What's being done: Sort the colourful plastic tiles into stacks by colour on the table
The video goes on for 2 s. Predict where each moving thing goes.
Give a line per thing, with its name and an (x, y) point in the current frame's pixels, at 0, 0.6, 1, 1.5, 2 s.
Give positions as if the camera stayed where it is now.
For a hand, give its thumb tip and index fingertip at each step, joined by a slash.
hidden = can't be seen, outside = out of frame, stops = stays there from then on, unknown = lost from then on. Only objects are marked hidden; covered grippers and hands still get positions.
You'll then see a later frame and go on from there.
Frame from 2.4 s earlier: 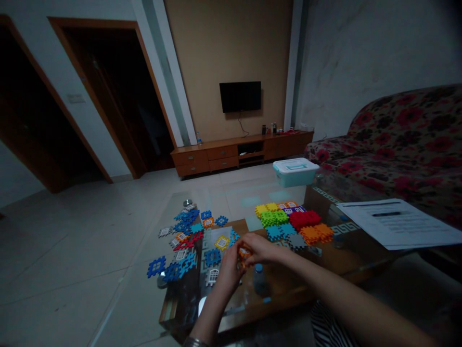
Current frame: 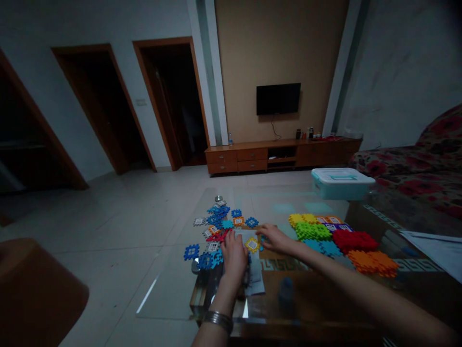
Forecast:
orange window tile: (238, 221) (259, 229) (277, 235) (321, 257) hidden
orange window tile: (213, 229) (234, 231) (249, 232) (270, 234) (327, 256)
left hand: (241, 249)/(241, 237) (221, 241)/(221, 237) (222, 241)/(221, 238) (268, 240)/(267, 231) (322, 264)/(324, 252)
right hand: (266, 245)/(257, 237) (240, 232)/(238, 232) (280, 234)/(275, 230) (323, 254)/(316, 251) (332, 235)/(325, 232)

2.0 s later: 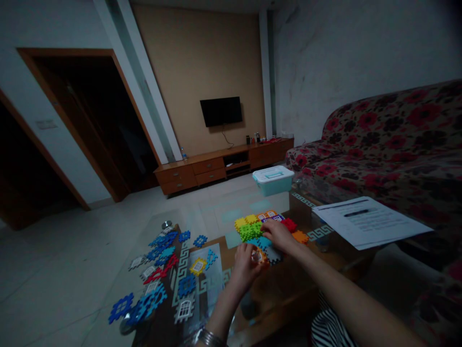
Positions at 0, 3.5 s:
blue square tile: (187, 285) (302, 268)
left hand: (257, 266)/(258, 253) (296, 283)/(297, 272)

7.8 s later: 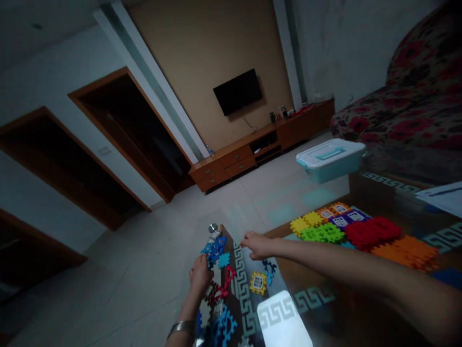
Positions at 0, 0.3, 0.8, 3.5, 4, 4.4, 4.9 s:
blue square tile: hidden hidden (222, 268) hidden (221, 266) (300, 277) (436, 280)
blue square tile: hidden hidden hidden hidden (227, 248) (416, 232) (455, 269)
left hand: (207, 272)/(209, 258) (211, 272)/(213, 261) (215, 288)/(220, 274) (225, 281)/(222, 263) (219, 265)/(218, 265) (299, 272)/(286, 272) (416, 266)/(409, 269)
right hand: (252, 257)/(243, 249) (227, 249)/(223, 241) (249, 254)/(239, 244) (212, 255)/(212, 249) (233, 247)/(234, 250) (425, 232)/(415, 228) outside/(460, 256)

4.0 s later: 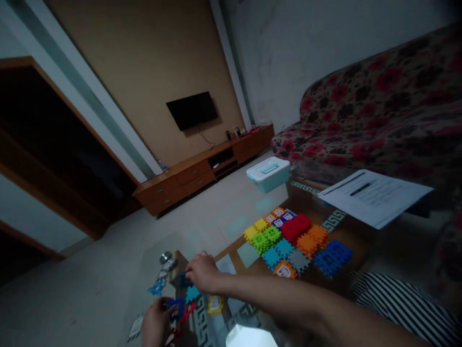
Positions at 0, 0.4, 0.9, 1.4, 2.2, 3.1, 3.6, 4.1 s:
blue square tile: (175, 305) (250, 284) (328, 255) (327, 256) (322, 257) hidden hidden hidden
blue square tile: (182, 280) (315, 224) (337, 244) (334, 247) (331, 249) hidden hidden hidden
left hand: (172, 304)/(172, 305) (248, 280)/(240, 285) (318, 248)/(316, 252) (329, 276)/(328, 261) (328, 280)/(328, 266) outside outside outside
right hand: (189, 277)/(190, 280) (319, 224)/(315, 222) (341, 236)/(337, 235) (338, 241)/(333, 238) (346, 260)/(325, 236) (246, 309)/(234, 300) unknown

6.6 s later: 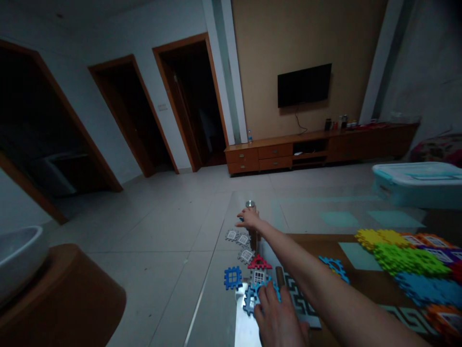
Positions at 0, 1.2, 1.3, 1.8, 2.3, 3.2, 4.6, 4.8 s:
grey window tile: hidden hidden hidden hidden hidden (308, 268) (316, 340) outside
red triangle tile: (259, 262) hidden hidden (312, 302) hidden hidden (331, 306) (331, 306)
left hand: (300, 329)/(287, 290) (259, 327)/(260, 296) (262, 312)/(266, 295) (270, 281)/(270, 256) (272, 275)/(277, 264) (322, 301)/(316, 268) outside/(322, 337) outside/(369, 346)
right hand: (237, 223)/(239, 217) (261, 258)/(247, 256) (280, 262)/(262, 266) (312, 300)/(303, 290) (288, 290)/(285, 271) (330, 265)/(313, 246) unknown

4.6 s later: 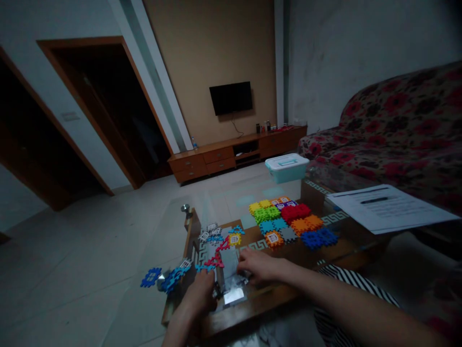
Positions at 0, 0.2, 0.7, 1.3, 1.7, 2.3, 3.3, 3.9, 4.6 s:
grey window tile: hidden (264, 278) (298, 260) (295, 253) (301, 252) stops
grey window tile: (215, 288) (240, 278) (282, 265) (286, 256) stops
left hand: (207, 302)/(214, 283) (232, 289)/(237, 274) (277, 277)/(281, 268) (286, 263)/(290, 262) (204, 259)/(205, 252) (183, 269)/(189, 260) (194, 266)/(191, 246) (196, 266)/(198, 249) (183, 259)/(185, 248)

